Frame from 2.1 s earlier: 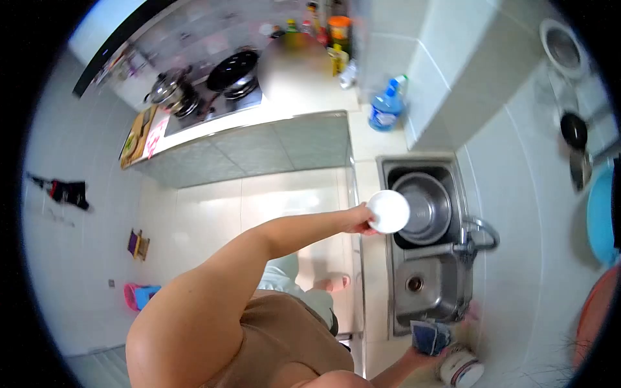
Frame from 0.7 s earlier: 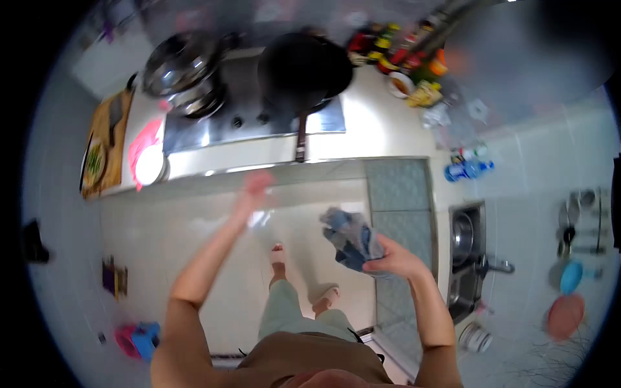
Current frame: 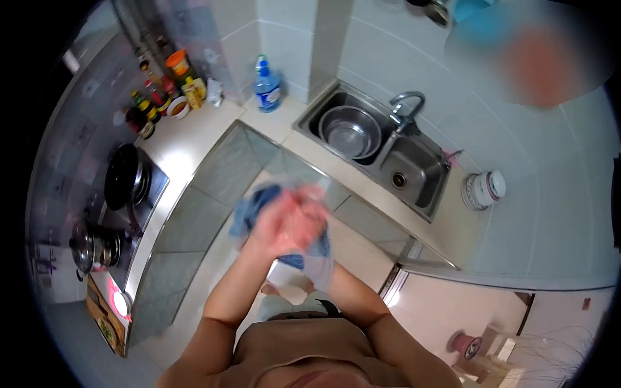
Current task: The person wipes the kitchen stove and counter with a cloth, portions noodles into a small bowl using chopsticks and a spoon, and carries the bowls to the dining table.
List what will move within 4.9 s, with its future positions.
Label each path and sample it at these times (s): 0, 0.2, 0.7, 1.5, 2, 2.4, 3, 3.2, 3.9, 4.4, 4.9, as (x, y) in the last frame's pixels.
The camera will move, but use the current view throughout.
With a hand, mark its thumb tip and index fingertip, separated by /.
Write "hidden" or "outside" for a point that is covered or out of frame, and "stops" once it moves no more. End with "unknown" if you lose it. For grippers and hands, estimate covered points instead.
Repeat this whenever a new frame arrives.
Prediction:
blue and gray checked cloth: (277, 223) (305, 241) (395, 215) (459, 234) (447, 211) (452, 179) (375, 195) (303, 141) (304, 118) (367, 9) (335, 73)
left hand: (291, 193)/(322, 197) (368, 98)/(380, 105) (353, 194)/(359, 197) (445, 226)/(446, 219) (447, 194)/(450, 189) (429, 207)/(429, 205) (329, 200)/(329, 199) (276, 187)/(275, 186) (300, 103)/(302, 103) (333, 53)/(337, 38) (278, 124)/(279, 125)
right hand: (294, 200)/(293, 187) (304, 206)/(303, 190) (407, 208)/(397, 198) (464, 236)/(475, 244) (439, 209)/(447, 199) (448, 182)/(456, 173) (371, 211)/(363, 195) (296, 158)/(286, 142) (315, 111)/(312, 114) outside (335, 62)/(344, 64)

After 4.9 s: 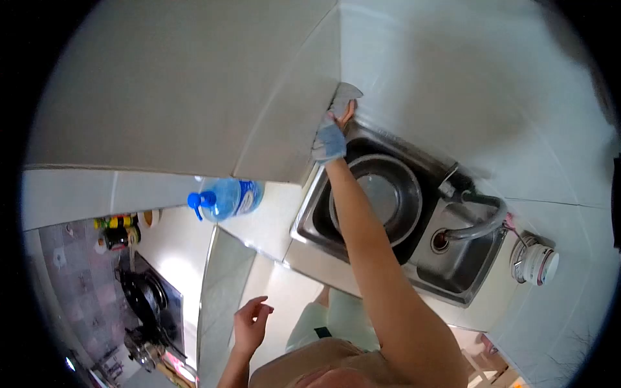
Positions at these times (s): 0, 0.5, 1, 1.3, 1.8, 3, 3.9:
blue and gray checked cloth: (333, 128) (244, 285) (167, 321) (152, 281) (201, 235) (152, 361) (147, 335)
left hand: (265, 308)/(266, 300) (238, 300)/(226, 289) (175, 311)/(178, 313) (175, 259)/(163, 273) (211, 247)/(196, 232) (162, 345)/(157, 341) (161, 324)/(156, 318)
right hand: (326, 108)/(347, 95) (265, 253)/(245, 254) (199, 271)/(196, 285) (214, 278)/(214, 273) (229, 291)/(229, 285) (231, 347)/(231, 347) (236, 342)/(236, 342)

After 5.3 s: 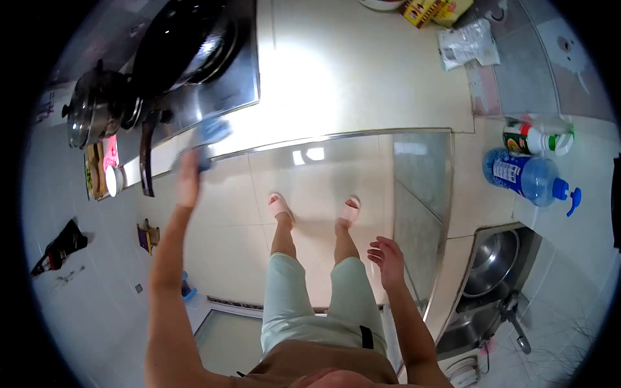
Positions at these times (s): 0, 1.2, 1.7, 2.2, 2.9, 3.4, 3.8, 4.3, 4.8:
small white bowl: (115, 180) (115, 180) (115, 180) (115, 180) (117, 179) (115, 180) (100, 185) (103, 178) (109, 175)
blue and gray checked cloth: (205, 142) (497, 213) outside hidden hidden hidden hidden hidden hidden
pink-red cloth: (111, 151) (111, 151) (111, 151) (111, 151) (111, 151) (94, 141) (103, 133) stops
left hand: (198, 168)/(196, 150) (475, 297)/(492, 262) (217, 306)/(215, 293) (174, 317)/(174, 312) (103, 215)/(106, 205) (93, 165)/(92, 157) (79, 201)/(79, 199) (92, 196)/(94, 198) (83, 203)/(84, 207)
right hand: (382, 245)/(377, 239) (526, 232)/(516, 219) (127, 312)/(94, 278) unknown

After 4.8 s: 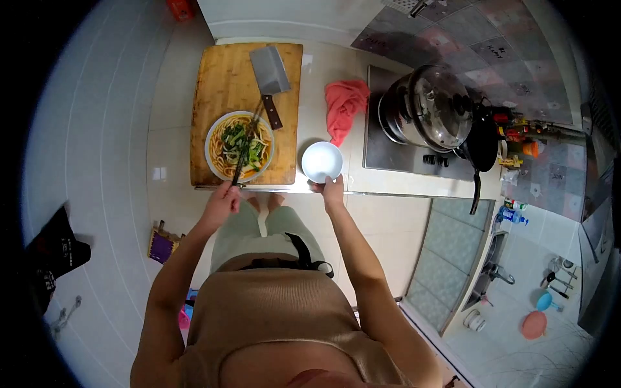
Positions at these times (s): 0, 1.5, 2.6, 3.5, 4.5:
pair of black chopsticks: (247, 144) (240, 195) (251, 188) (231, 193) (253, 173)
left hand: (235, 187)/(237, 194) (206, 136)/(217, 142) (203, 144)/(213, 157) (204, 150)/(214, 163) (208, 151)/(216, 156)
right hand: (326, 175)/(331, 168) (242, 197)/(241, 189) (249, 188)/(249, 180) (231, 197)/(231, 190) (265, 175)/(257, 170)

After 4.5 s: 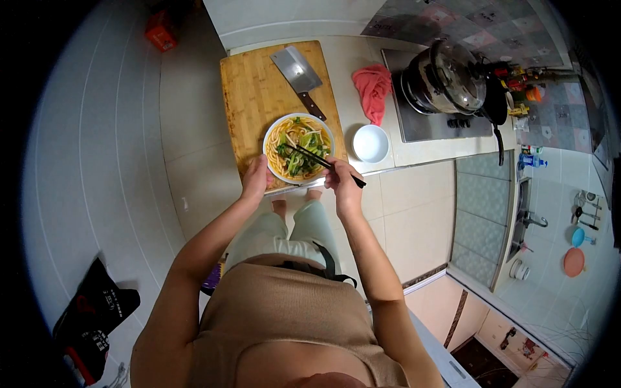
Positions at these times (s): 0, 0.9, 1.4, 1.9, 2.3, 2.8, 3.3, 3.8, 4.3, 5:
pair of black chopsticks: (325, 163) (333, 168) (352, 170) (366, 168) (371, 166) (397, 164) (416, 163) (403, 159) (392, 177) (366, 185)
large bowl of noodles with greens: (299, 148) (304, 148) (315, 146) (321, 146) stops
left hand: (263, 155)/(269, 160) (271, 158)/(276, 165) (290, 164)/(295, 172) (303, 170)/(308, 180) (297, 172)/(306, 192) (296, 178)/(302, 200) (306, 179)/(313, 199) (315, 176)/(318, 183) (301, 168)/(302, 176) (294, 161)/(296, 167)
right hand: (339, 163)/(329, 159) (358, 172)/(340, 166) (377, 174)/(359, 167) (388, 172)/(371, 165) (395, 169)/(378, 163) (421, 167)/(405, 161) (435, 168)/(423, 161) (411, 156)/(401, 157) (397, 176)/(390, 170) (365, 189)/(365, 178)

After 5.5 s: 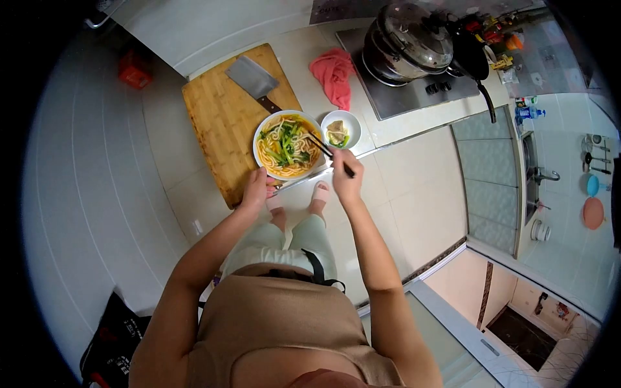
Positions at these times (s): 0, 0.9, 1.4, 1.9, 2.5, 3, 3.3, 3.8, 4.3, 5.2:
pair of black chopsticks: (330, 154) (349, 155) (370, 150) (378, 148) (338, 179) (344, 165) (345, 169) (359, 167) (381, 160) (337, 171)
left hand: (263, 167)/(268, 173) (262, 164)/(271, 173) (272, 168)/(281, 176) (273, 168)/(283, 177) (270, 170)/(278, 179) stops
right hand: (334, 154)/(332, 149) (374, 159)/(358, 155) (393, 156)/(379, 151) (394, 144)/(380, 145) (339, 186)/(332, 174) (361, 163)/(345, 160) (362, 170)/(348, 164) (374, 170)/(362, 163) (395, 165)/(384, 157) (335, 181)/(334, 171)

